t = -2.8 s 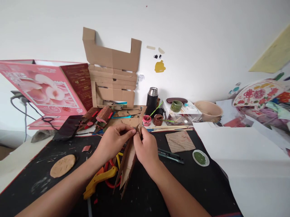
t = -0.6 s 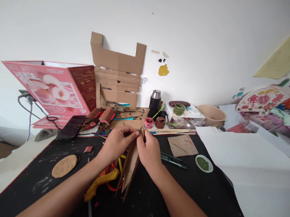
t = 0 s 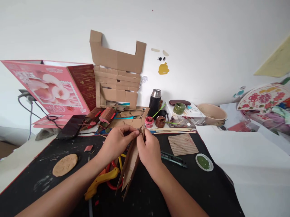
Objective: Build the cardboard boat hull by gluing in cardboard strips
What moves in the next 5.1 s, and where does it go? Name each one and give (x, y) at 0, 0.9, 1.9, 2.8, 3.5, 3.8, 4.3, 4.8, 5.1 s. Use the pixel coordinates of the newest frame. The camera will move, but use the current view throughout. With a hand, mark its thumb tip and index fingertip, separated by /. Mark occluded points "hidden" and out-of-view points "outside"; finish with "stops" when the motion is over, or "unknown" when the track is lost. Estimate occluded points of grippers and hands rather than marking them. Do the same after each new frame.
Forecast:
left hand: (140, 131)/(140, 136) (139, 132)/(142, 133) (139, 132)/(143, 131) (140, 132)/(143, 130) (140, 132)/(144, 129) (140, 132)/(143, 130) (140, 132)/(143, 130) (140, 132)/(143, 130) (140, 131)/(139, 129)

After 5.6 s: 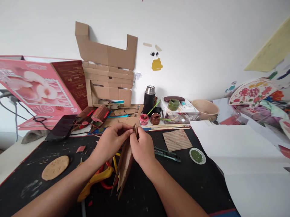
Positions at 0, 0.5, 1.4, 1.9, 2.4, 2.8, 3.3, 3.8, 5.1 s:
cardboard boat hull: (125, 161) (124, 161) (126, 159) (126, 159) (127, 160) (127, 157) (121, 148) (121, 154) (120, 158)
left hand: (133, 130)/(134, 131) (133, 130)/(134, 131) (133, 127)/(127, 131) (132, 134)/(132, 135) (129, 140)/(134, 136) (130, 139)/(133, 135) (129, 130)/(131, 128) (128, 126)/(129, 127) (130, 128)/(131, 131)
right hand: (133, 132)/(133, 137) (132, 132)/(133, 137) (135, 129)/(134, 136) (134, 130)/(134, 136) (137, 131)/(136, 136) (136, 131)/(135, 135) (130, 131)/(129, 128) (131, 131)/(129, 136) (131, 134)/(129, 137)

